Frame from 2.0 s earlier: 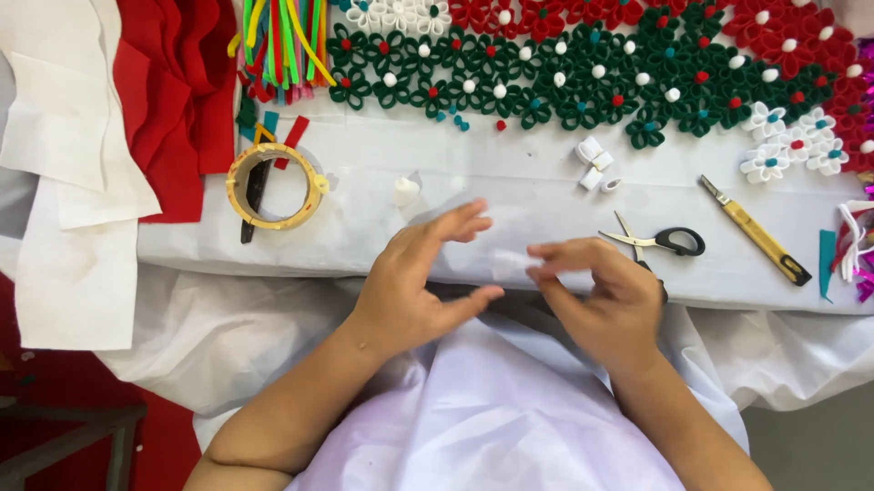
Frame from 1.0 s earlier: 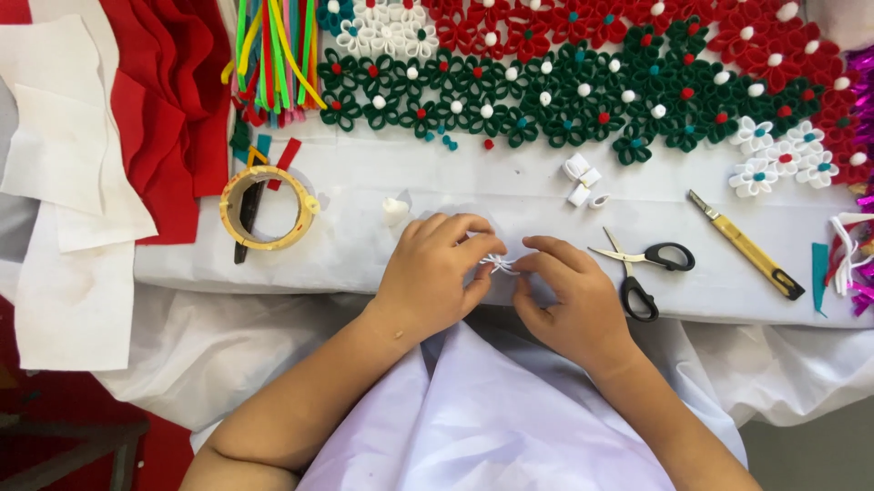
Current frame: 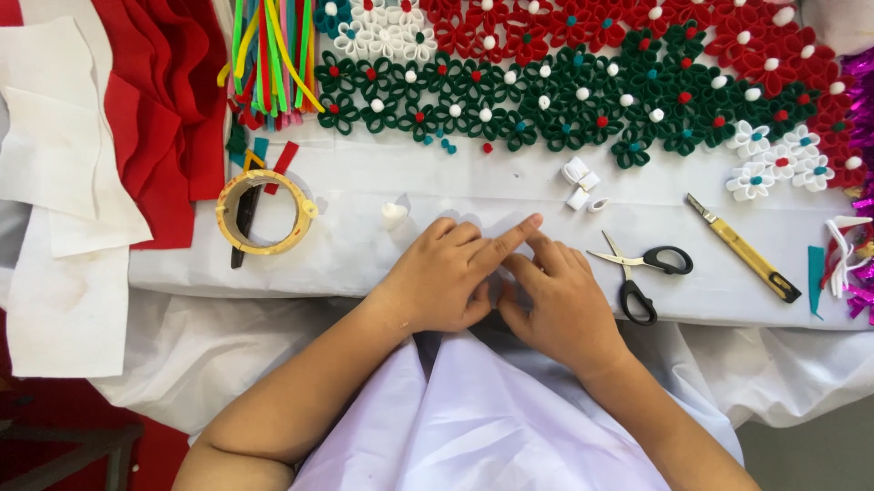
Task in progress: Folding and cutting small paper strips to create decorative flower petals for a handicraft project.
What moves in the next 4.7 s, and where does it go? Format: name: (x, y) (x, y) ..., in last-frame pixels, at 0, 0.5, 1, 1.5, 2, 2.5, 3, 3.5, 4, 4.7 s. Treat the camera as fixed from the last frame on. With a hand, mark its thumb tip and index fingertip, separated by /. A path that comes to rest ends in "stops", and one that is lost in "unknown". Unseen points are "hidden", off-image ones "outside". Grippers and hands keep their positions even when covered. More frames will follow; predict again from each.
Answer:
white five-petal flower: (499, 256) (497, 238) (504, 236) (507, 238) (504, 236) (510, 237) (510, 238) (513, 242) stops
left hand: (482, 288)/(530, 219) (473, 259)/(507, 195) (502, 269)/(461, 179) (505, 261)/(462, 179) (508, 267)/(465, 180) (505, 263)/(468, 182) (503, 265)/(471, 184) (495, 267)/(480, 185) stops
right hand: (510, 285)/(507, 259) (517, 251)/(517, 239) (523, 257)/(520, 243) (525, 257)/(514, 228) (531, 253)/(507, 241) (524, 258)/(504, 246) (512, 255)/(509, 253) (532, 266)/(519, 259) (527, 272)/(511, 256) (519, 266)/(520, 260)

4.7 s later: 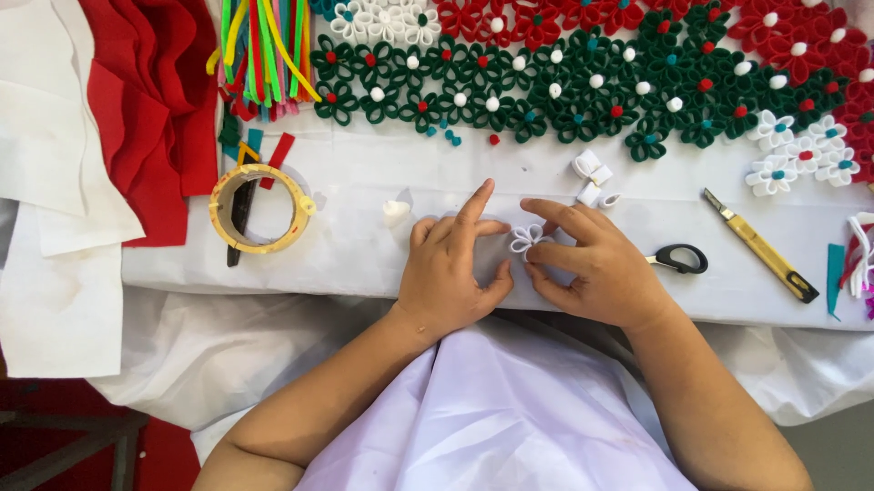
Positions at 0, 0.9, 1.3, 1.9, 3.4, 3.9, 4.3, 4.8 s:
left hand: (503, 266)/(492, 183) (525, 279)/(560, 237) (521, 279)/(572, 232) (509, 274)/(559, 231) (518, 272)/(500, 187) stops
right hand: (527, 266)/(528, 260) (544, 274)/(552, 250) (545, 281)/(548, 237) (546, 252)/(548, 253) (556, 260)/(534, 240) (548, 263)/(531, 247) (546, 264)/(537, 250) (542, 259)/(528, 250)

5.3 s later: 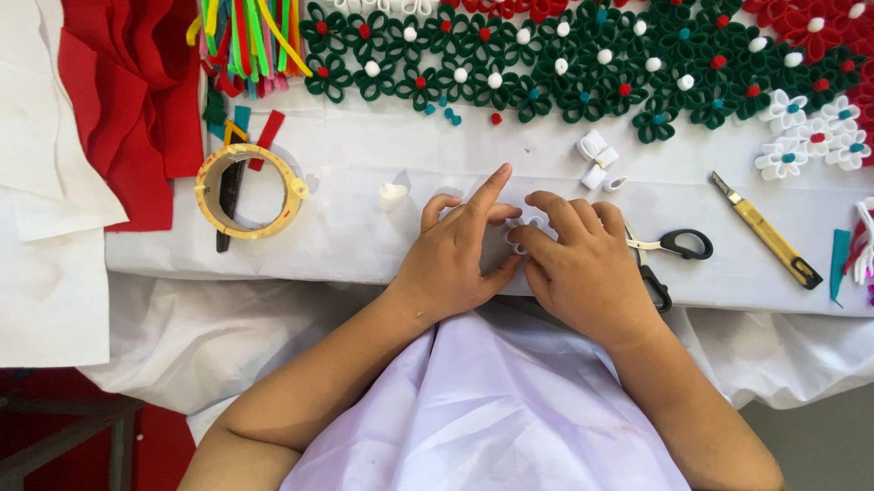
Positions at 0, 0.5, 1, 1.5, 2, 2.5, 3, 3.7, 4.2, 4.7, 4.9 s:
white five-petal flower: (522, 232) (517, 233) (524, 233) (525, 237) (520, 246) (521, 248) (519, 248) (516, 251) (518, 247) stops
left hand: (512, 259)/(505, 172) (510, 262)/(506, 168) (517, 269)/(507, 169) (512, 271)/(508, 168) (515, 279)/(518, 176) (517, 271)/(517, 177) (515, 270)/(516, 175) (502, 272)/(512, 175) (507, 276)/(515, 177) stops
right hand: (536, 252)/(528, 243) (520, 250)/(521, 238) (524, 273)/(523, 249) (524, 259)/(534, 235) (559, 261)/(543, 228) (553, 260)/(533, 242) (541, 252)/(537, 246) (550, 287)/(533, 272) (529, 273)/(532, 265) stops

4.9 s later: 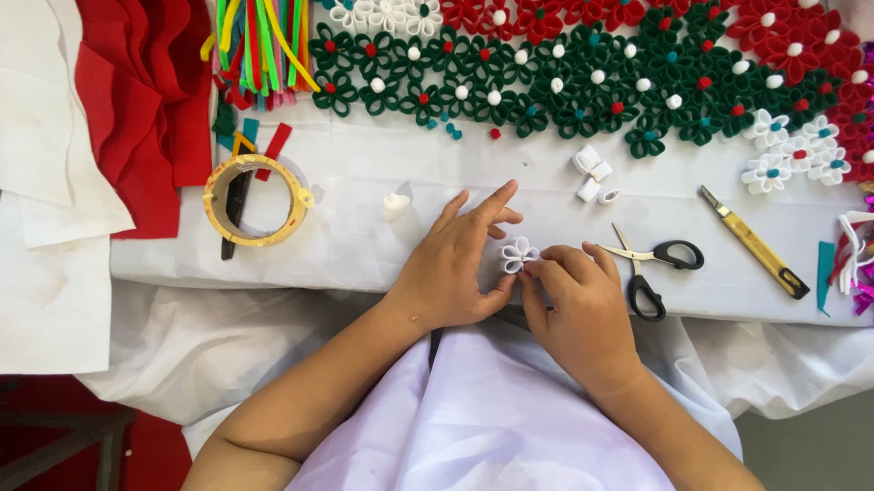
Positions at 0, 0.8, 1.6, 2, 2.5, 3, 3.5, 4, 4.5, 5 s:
black-handled scissors: (639, 258) (639, 258) (639, 258) (639, 258) (639, 258) (639, 258) (636, 256) (640, 265) (609, 404) (589, 405)
small teal felt roll: (456, 134) (456, 134) (456, 134) (451, 134) (488, 197) (551, 304) (530, 310) (526, 333) (540, 374) (540, 393)
left hand: (508, 278)/(510, 185) (506, 275)/(514, 183) (508, 277)/(522, 243) (499, 261)/(504, 219) (508, 273)/(489, 228) (536, 298)/(527, 264) (520, 316)/(487, 203) (516, 338)/(481, 208) (527, 377)/(512, 224) (532, 393)/(531, 229)
right hand: (526, 275)/(531, 270) (527, 275)/(536, 270) (526, 156)/(531, 155) (459, 140)/(466, 131) (516, 268)/(514, 254) (577, 299)/(583, 261) (655, 309)/(678, 255) (647, 308)/(669, 282) (653, 473)/(614, 418) (622, 471)/(612, 430)

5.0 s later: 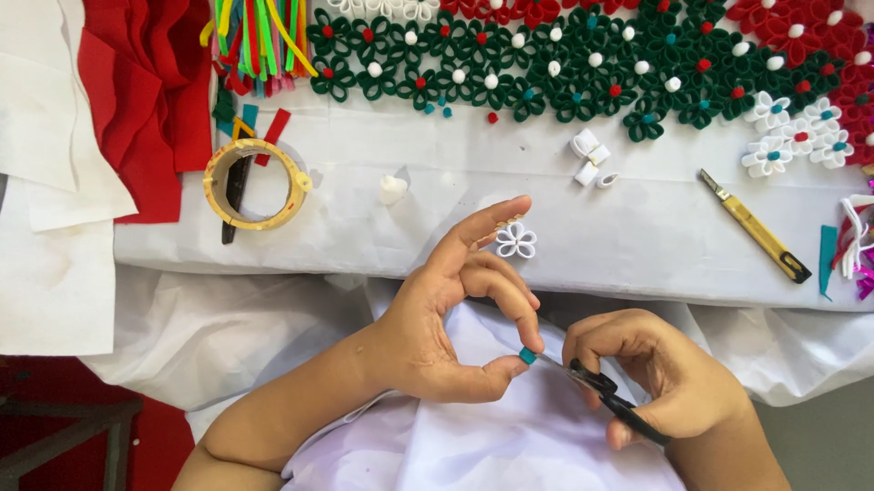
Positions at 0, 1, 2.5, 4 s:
black-handled scissors: (579, 375) (604, 336) (576, 359) (588, 327)
small teal felt roll: (527, 356) (543, 315) (536, 315) (510, 274)
left hand: (523, 363)/(522, 200) (503, 338)/(469, 177) (530, 328)/(505, 194) (496, 284)/(521, 204)
right hand: (611, 439)/(605, 406) (591, 347)/(670, 350) (630, 408)/(593, 418) (581, 351)/(665, 332)

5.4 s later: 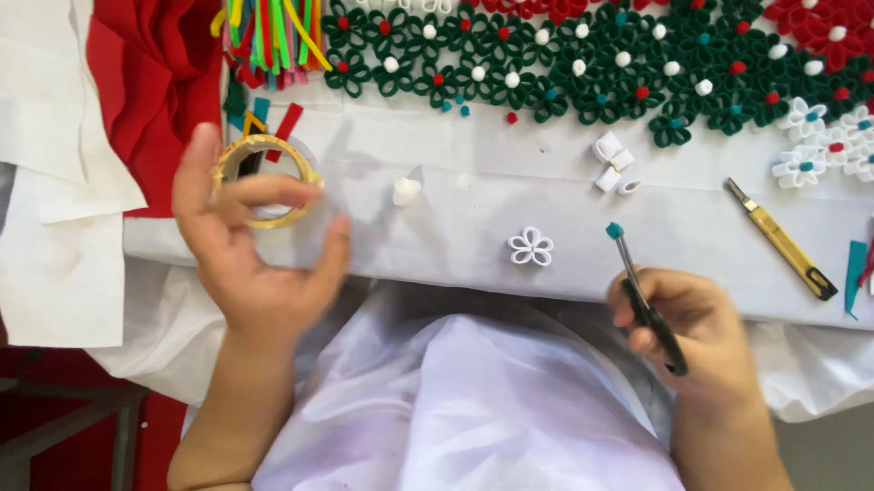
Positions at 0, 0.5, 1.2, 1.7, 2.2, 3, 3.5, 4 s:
white five-petal flower: (530, 247) (530, 247) (530, 247) (530, 247) (530, 247) (527, 227) (520, 189) (520, 189)
black-handled scissors: (635, 285) (596, 284) (596, 266) (602, 265) (627, 274) (630, 199) (622, 183) (578, 235)
small teal felt roll: (615, 230) (579, 223) (582, 209) (588, 206) (616, 216) (639, 134) (629, 117) (567, 179)
small white glue bottle: (406, 191) (403, 190) (500, 209) (517, 200) (496, 203) (494, 205) (461, 162) (502, 177)
left hand: (341, 211)/(205, 139) (409, 205)/(333, 121) (484, 222)/(439, 122) (498, 203)/(450, 120) (475, 206)/(459, 152) (479, 203)/(465, 167) (442, 164)/(431, 134) (490, 177)/(424, 101)
right hand: (637, 342)/(628, 323) (637, 327)/(592, 355) (636, 294)/(595, 339) (640, 290)/(598, 336) (662, 303)/(616, 346) (660, 225)/(593, 260) (651, 207)/(587, 247) (613, 255)/(573, 307)

